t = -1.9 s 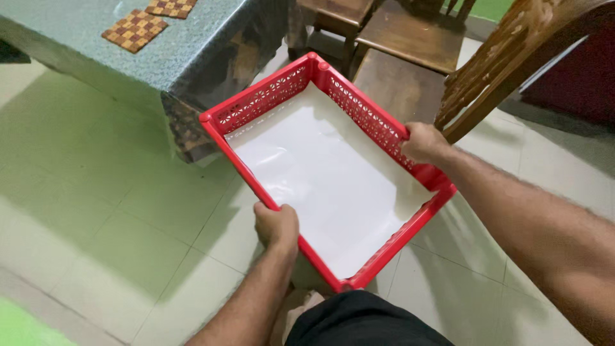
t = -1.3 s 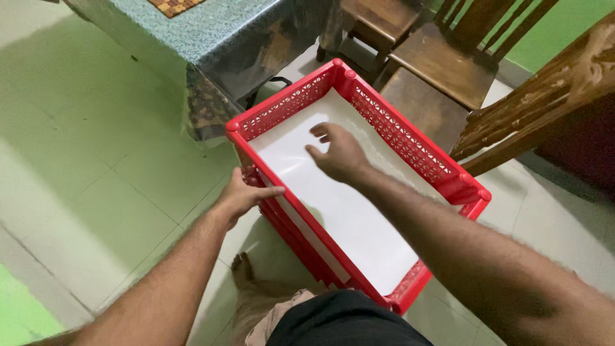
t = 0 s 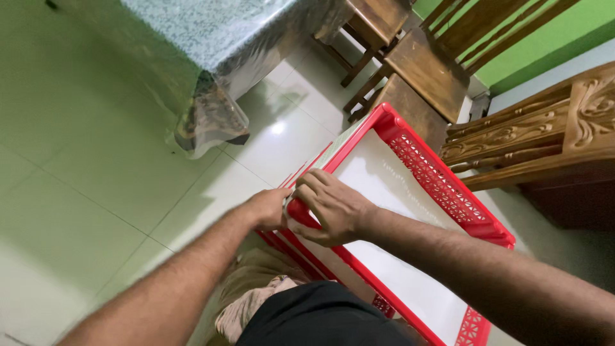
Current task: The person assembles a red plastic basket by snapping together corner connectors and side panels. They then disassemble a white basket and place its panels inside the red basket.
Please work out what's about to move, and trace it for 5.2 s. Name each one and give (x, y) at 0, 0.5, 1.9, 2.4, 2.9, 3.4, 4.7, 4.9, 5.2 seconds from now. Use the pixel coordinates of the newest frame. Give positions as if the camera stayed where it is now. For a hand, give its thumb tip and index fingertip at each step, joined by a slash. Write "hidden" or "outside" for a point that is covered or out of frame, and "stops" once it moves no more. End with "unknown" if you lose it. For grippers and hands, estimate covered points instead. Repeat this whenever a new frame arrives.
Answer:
red plastic basket with white paper liner: (399, 221) (392, 213) (366, 203) (353, 203) (337, 185) (327, 177) (328, 175) (322, 174) (325, 170)
red and white tiered plastic rack: (322, 264) (300, 242) (269, 197) (254, 210) (247, 205) (241, 187) (238, 176) (239, 179) (243, 184)
left hand: (282, 220)/(293, 201) (328, 131)/(325, 119) (307, 138)/(318, 133) (284, 147)/(297, 137) (271, 147)/(290, 131) (265, 148)/(286, 129) (285, 150)/(276, 131) (287, 138)/(277, 116) (287, 132)/(286, 123)
right hand: (299, 226)/(300, 198) (393, 112)/(397, 116) (299, 141)/(316, 134) (286, 142)/(300, 123) (269, 138)/(282, 122) (267, 142)/(281, 125) (282, 128)/(274, 111) (284, 128)/(283, 121) (289, 123)/(290, 116)

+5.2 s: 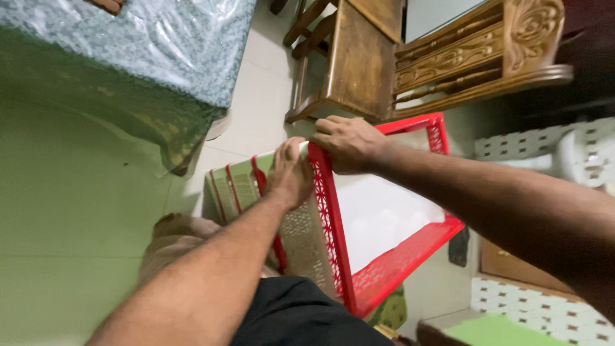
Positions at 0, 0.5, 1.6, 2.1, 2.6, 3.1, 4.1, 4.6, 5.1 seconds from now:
red plastic basket with white paper liner: (389, 207) (402, 219) (403, 213) (423, 221) (433, 222) (441, 237) (422, 203) (415, 199) (421, 204)
red and white tiered plastic rack: (283, 226) (287, 221) (312, 248) (361, 318) (404, 315) hidden hidden (447, 164) (437, 164)
left hand: (309, 157)/(296, 139) (296, 161)/(290, 141) (320, 165)/(304, 141) (429, 225)/(426, 195) (468, 288)/(472, 255) (481, 268)/(478, 264) (475, 134)/(469, 114) (464, 129)/(455, 114) (462, 134)/(455, 119)
right hand: (322, 157)/(319, 149) (343, 163)/(331, 146) (378, 184)/(381, 165) (466, 247)/(465, 239) (488, 258)/(477, 247) (493, 246)/(486, 244) (485, 155)/(471, 155) (470, 132)/(459, 129) (462, 137)/(451, 124)

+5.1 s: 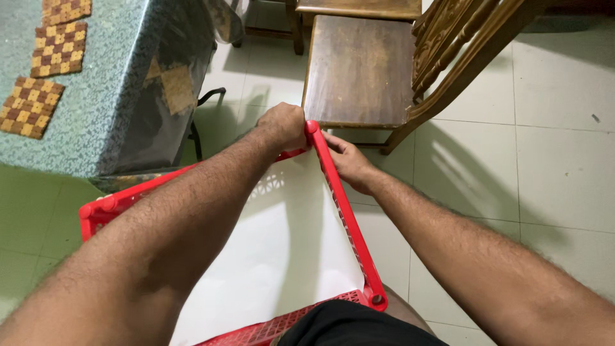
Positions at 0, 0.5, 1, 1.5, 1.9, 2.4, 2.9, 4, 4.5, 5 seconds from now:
red plastic basket with white paper liner: (245, 255) (243, 255) (247, 241) (274, 227) (273, 231) (205, 221) (139, 229) (82, 187) (43, 167) outside
red and white tiered plastic rack: (332, 187) hidden hidden hidden hidden (252, 263) stops
left hand: (307, 149)/(296, 133) (306, 141)/(300, 120) (149, 188)/(114, 169) (135, 302)/(131, 287) (83, 337)/(87, 310) outside outside outside outside outside
right hand: (320, 149)/(315, 135) (321, 146)/(313, 136) (313, 170)/(316, 163) (364, 229)/(382, 228) (371, 263)/(385, 268) (347, 259)/(323, 257) (226, 274)/(211, 258) (108, 286)/(111, 277) outside outside

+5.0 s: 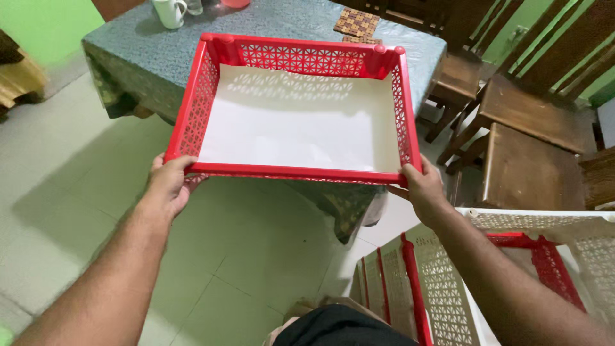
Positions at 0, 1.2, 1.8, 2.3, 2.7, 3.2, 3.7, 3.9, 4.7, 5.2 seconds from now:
red plastic basket with white paper liner: (298, 113) (226, 98) (247, 87) (247, 87) (247, 87) hidden hidden hidden hidden hidden
red and white tiered plastic rack: (480, 284) (480, 284) (480, 284) (480, 284) (480, 284) (540, 279) (519, 270) (526, 276) (534, 301) (534, 301)
white perforated side panel: (594, 259) (594, 259) (594, 259) (594, 259) (594, 259) outside outside outside outside outside
left hand: (192, 157)/(179, 149) (125, 69)/(122, 65) (168, 49)/(147, 30) (310, 99)/(312, 86) (455, 238)/(449, 216) (528, 261)/(490, 238) (519, 250)/(490, 237) (523, 274)/(495, 267) outside outside
right hand: (403, 166)/(401, 155) (227, 98)/(242, 96) (265, 81)/(276, 90) (347, 117)/(357, 125) (486, 258)/(486, 252) (539, 326)/(544, 325) (544, 314)/(538, 314) (564, 340)/(544, 322) outside outside

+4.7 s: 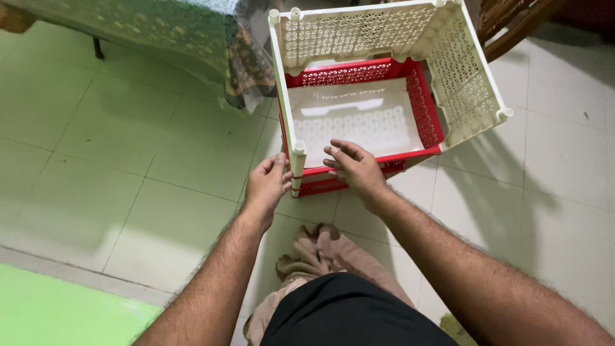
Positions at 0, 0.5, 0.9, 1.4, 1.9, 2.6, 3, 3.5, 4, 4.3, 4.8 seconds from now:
red and white tiered plastic rack: (356, 115) (356, 115) (356, 115) (360, 114) (380, 96) (339, 126) (347, 122) (353, 123) (360, 118) (368, 112) (381, 106)
white perforated side panel: (463, 82) (463, 82) (463, 82) (482, 75) (491, 44) (460, 53) (461, 53) (456, 53) (463, 55) (471, 50) (509, 33)
left hand: (281, 156)/(289, 161) (311, 170)/(312, 170) (383, 158)/(375, 158) (469, 136)/(457, 137) (477, 125)/(465, 128) (421, 147)/(413, 154) (419, 141)/(418, 145) (419, 141)/(421, 144) (415, 142)/(419, 145) (422, 140)/(424, 145) (441, 119)/(430, 131)
right hand: (336, 150)/(333, 143) (403, 156)/(393, 148) (509, 132)/(511, 120) (512, 128)/(513, 124) (515, 103)/(538, 52) (489, 116)/(486, 110) (487, 115)/(486, 118) (492, 113)/(486, 117) (497, 104)/(491, 110) (501, 108)/(495, 111) (544, 53)/(535, 48)

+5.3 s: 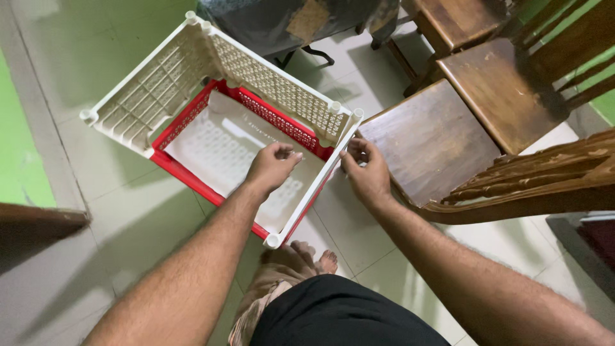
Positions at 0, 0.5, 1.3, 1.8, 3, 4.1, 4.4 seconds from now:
red and white tiered plastic rack: (240, 154) (248, 135) (258, 134) (254, 128) (231, 134) (234, 140) (233, 140)
white perforated side panel: (315, 183) (320, 179) (320, 193) (338, 187) (335, 193) (331, 196) (322, 191)
left hand: (300, 156)/(294, 151) (339, 123)/(344, 100) (341, 112)/(346, 116) (340, 114)/(350, 116) (302, 198)/(302, 179) (312, 180)/(312, 167) (313, 182)/(313, 170)
right hand: (341, 153)/(350, 143) (361, 124)/(373, 116) (359, 121)/(363, 115) (365, 128)/(364, 121) (356, 132)/(362, 119) (354, 128)/(357, 116) (362, 141)/(363, 138)

